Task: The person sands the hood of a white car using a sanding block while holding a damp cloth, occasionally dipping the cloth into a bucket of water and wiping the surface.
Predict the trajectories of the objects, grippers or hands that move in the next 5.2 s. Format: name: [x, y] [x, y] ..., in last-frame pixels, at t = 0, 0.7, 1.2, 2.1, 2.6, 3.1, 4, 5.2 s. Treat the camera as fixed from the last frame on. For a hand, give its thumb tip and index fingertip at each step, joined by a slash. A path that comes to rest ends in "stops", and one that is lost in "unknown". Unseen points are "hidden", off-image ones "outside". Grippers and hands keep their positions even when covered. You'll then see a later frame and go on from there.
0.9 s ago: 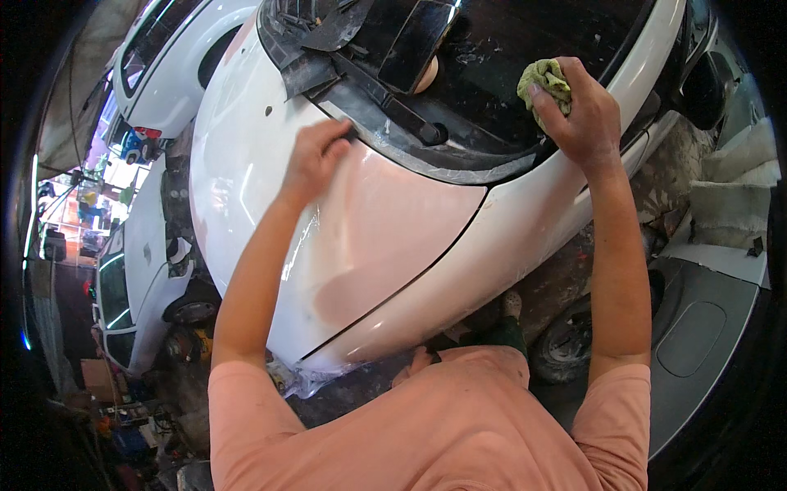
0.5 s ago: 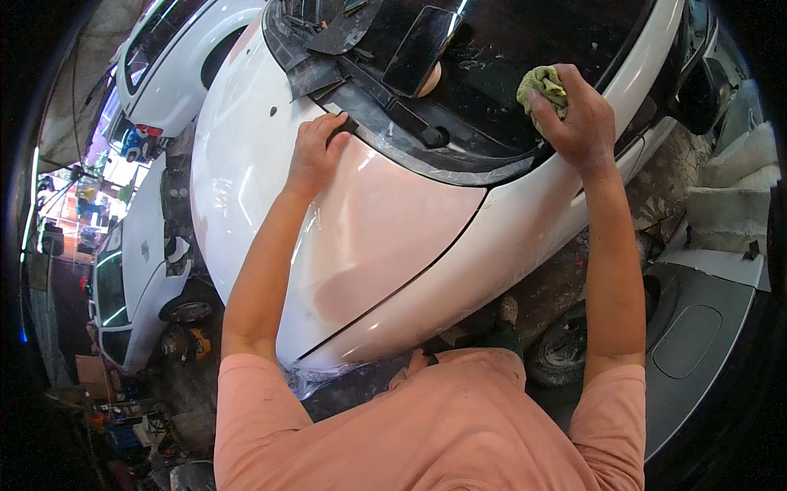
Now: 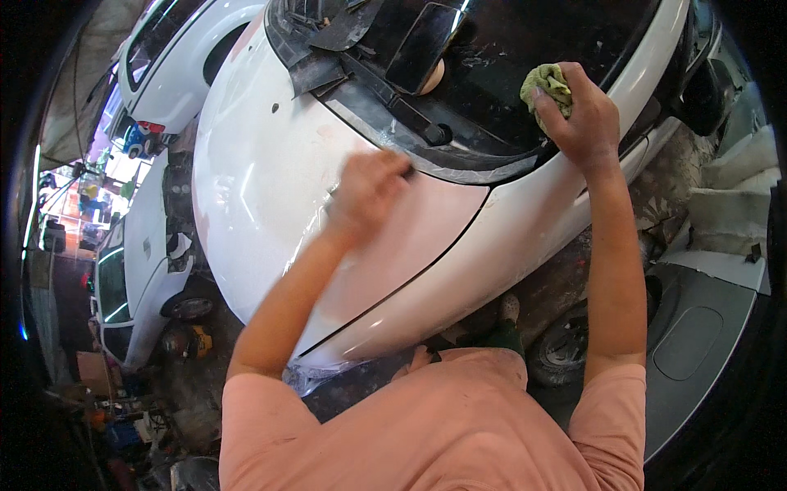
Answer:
green cloth: [545, 88] [541, 87] [546, 88] [548, 98] [507, 169] [285, 401] [274, 381] [255, 394]
black sanding block with sandpaper: [405, 171] [385, 152] [406, 201] [415, 240] [353, 362] [298, 399] [297, 459] [248, 430]
left hand: [395, 183]/[401, 160] [385, 167]/[380, 144] [410, 208]/[402, 185] [422, 262]/[411, 229] [353, 362]/[335, 354] [296, 397]/[285, 400] [294, 460]/[292, 465] [246, 429]/[239, 423]
right hand: [535, 89]/[550, 76] [528, 88]/[546, 74] [531, 89]/[546, 72] [544, 94]/[552, 76] [531, 152]/[520, 119] [305, 382]/[300, 368] [282, 382]/[279, 372] [266, 390]/[259, 380]

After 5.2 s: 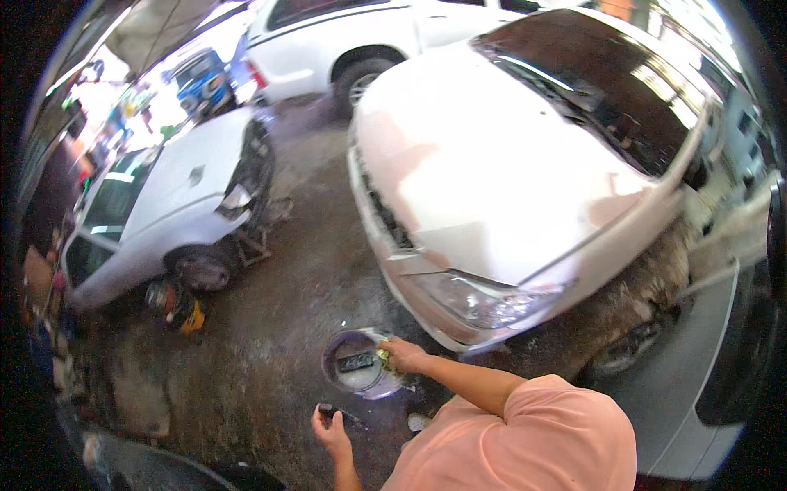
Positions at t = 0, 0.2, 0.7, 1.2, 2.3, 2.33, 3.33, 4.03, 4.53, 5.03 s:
green cloth: [386, 356] [460, 341] [569, 190] [586, 182] stops
black sanding block with sandpaper: [337, 415] [348, 401] [469, 332] [571, 276] [615, 325] [615, 326] [613, 308] [614, 298] [612, 237] [631, 183]
left hand: [337, 413]/[318, 404] [354, 400]/[336, 393] [481, 334]/[468, 321] [556, 264]/[550, 259] [608, 329]/[607, 314] [605, 328]/[605, 314] [602, 300]/[603, 306] [612, 288]/[613, 291] [610, 235]/[607, 238] [583, 210]/[588, 190]
right hand: [390, 359]/[378, 347] [458, 335]/[450, 320] [561, 184]/[564, 170] [597, 265]/[596, 254] [621, 322]/[625, 318] [622, 321]/[627, 317] [605, 320]/[619, 310] [624, 302]/[629, 293] [611, 252]/[624, 236] [631, 191]/[632, 184]

